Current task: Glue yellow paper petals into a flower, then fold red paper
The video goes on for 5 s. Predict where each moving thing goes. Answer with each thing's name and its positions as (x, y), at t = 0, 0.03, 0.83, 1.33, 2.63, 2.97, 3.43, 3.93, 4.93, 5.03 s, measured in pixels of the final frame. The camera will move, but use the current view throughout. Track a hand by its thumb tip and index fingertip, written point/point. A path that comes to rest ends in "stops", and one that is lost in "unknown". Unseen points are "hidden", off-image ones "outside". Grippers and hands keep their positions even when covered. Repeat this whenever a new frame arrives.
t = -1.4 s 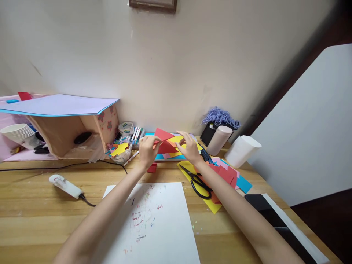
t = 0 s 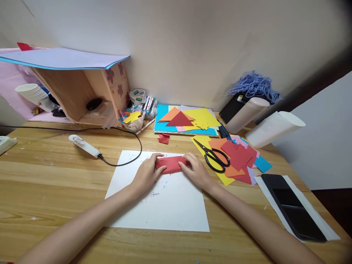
left hand: (164, 166)/(162, 157) (164, 166)/(162, 157) (166, 162)/(161, 161) (163, 157)/(160, 161) (165, 163)/(162, 169) (166, 164)/(166, 170) (166, 164)/(167, 166) (166, 163)/(168, 167) (167, 165)/(167, 171) (166, 160)/(166, 165)
right hand: (181, 162)/(185, 167) (181, 162)/(185, 167) (181, 160)/(184, 163) (180, 160)/(182, 161) (181, 160)/(182, 161) (180, 163)/(180, 162) (174, 166)/(174, 165) (176, 162)/(174, 167) (174, 169)/(173, 174) (175, 166)/(175, 172)

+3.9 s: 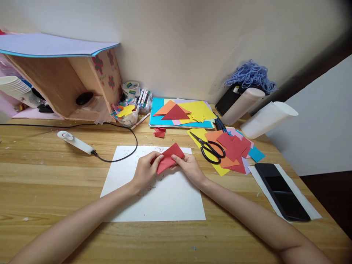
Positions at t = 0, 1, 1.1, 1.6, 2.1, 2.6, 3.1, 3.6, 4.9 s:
red paper square: (169, 158) (167, 163) (167, 162) (166, 158) (170, 153) (167, 157) (169, 155) (169, 154) (166, 151)
left hand: (162, 157)/(164, 161) (163, 159)/(163, 165) (162, 155)/(162, 159) (173, 163)/(171, 174) (162, 153)/(160, 162) (168, 165)/(166, 167) (157, 161)/(156, 163) (166, 161)/(164, 162) (163, 156)/(160, 158)
right hand: (172, 156)/(170, 161) (170, 163)/(170, 167) (171, 160)/(171, 166) (172, 161)/(173, 169) (175, 156)/(175, 163) (172, 159)/(174, 165) (172, 157)/(174, 166) (174, 157)/(174, 161) (179, 154)/(179, 155)

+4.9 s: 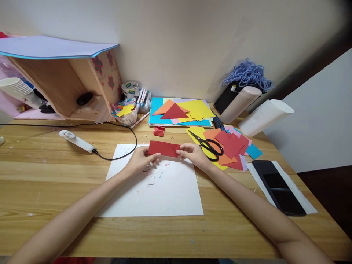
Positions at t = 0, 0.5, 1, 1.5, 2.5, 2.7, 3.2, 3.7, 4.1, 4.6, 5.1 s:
red paper square: (164, 149) (161, 150) (160, 151) (161, 155) (164, 155) (165, 157) (165, 159) (165, 160) (165, 163) (167, 156) (165, 155)
left hand: (162, 153)/(159, 155) (158, 147)/(161, 145) (158, 152)/(162, 151) (163, 154)/(163, 150) (165, 155)/(165, 157) (165, 156)/(164, 161) (164, 155)/(163, 157) (164, 155)/(163, 157) (164, 159)/(162, 166) (162, 156)/(163, 161) (161, 154)/(162, 157)
right hand: (177, 152)/(177, 153) (171, 160)/(175, 162) (172, 157)/(173, 158) (178, 159)/(169, 156) (173, 154)/(175, 151) (174, 151)/(175, 149) (173, 153)/(175, 155) (173, 154)/(174, 156) (172, 155)/(173, 156) (165, 164)/(167, 162) (169, 156)/(169, 159)

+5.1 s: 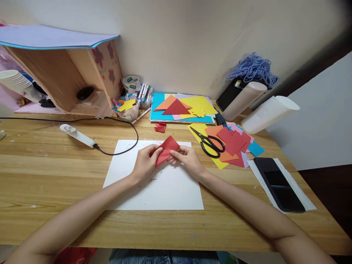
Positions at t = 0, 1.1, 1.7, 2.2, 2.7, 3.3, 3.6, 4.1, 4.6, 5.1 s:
red paper square: (166, 150) (166, 153) (167, 148) (169, 145) (165, 150) (175, 141) (170, 146) (170, 145) (165, 140) (168, 142)
left hand: (162, 149)/(164, 153) (165, 149)/(164, 149) (168, 152)/(167, 156) (161, 145)/(162, 155) (167, 157)/(165, 156) (155, 146)/(153, 147) (164, 149)/(160, 154) (162, 149)/(158, 155) (158, 145)/(154, 151) (158, 146)/(155, 138)
right hand: (171, 151)/(170, 155) (171, 152)/(171, 151) (172, 151)/(172, 151) (175, 146)/(175, 146) (172, 151)/(171, 150) (181, 142)/(180, 143) (174, 148)/(174, 147) (172, 153)/(171, 153) (180, 145)/(182, 147) (182, 145)/(183, 147)

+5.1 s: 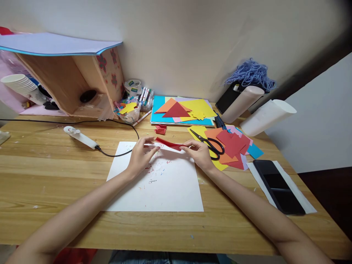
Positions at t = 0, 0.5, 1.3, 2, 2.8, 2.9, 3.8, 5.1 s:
red paper square: (168, 144) (167, 150) (166, 148) (166, 149) (166, 148) (165, 148) (166, 149) (171, 162)
left hand: (159, 148)/(156, 140) (162, 159)/(164, 159) (164, 161)/(163, 163) (161, 158)/(159, 160) (164, 164)/(167, 161) (160, 166)/(165, 163) (154, 168)/(163, 164) (164, 153)/(166, 155)
right hand: (182, 147)/(183, 149) (177, 149)/(182, 155) (178, 156)/(177, 158) (175, 152)/(181, 154) (175, 151)/(178, 148) (175, 150)/(178, 149) (188, 150)/(185, 153) (179, 147)/(178, 148)

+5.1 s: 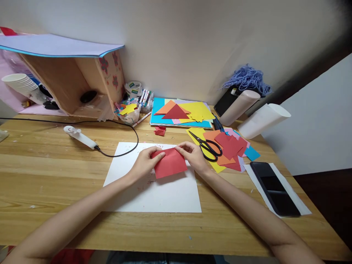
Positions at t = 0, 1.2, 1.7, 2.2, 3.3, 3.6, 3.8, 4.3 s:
left hand: (163, 154)/(165, 155) (163, 160)/(167, 154) (162, 160)/(166, 154) (162, 160)/(167, 154) (161, 155)/(159, 154) (161, 159)/(166, 156) (161, 162)/(168, 159) (160, 164)/(168, 159)
right hand: (178, 148)/(177, 149) (175, 161)/(170, 162) (176, 161)/(170, 162) (178, 164)/(174, 162) (176, 162)/(169, 162) (176, 162)/(169, 162) (175, 163)/(169, 163) (174, 160)/(167, 158)

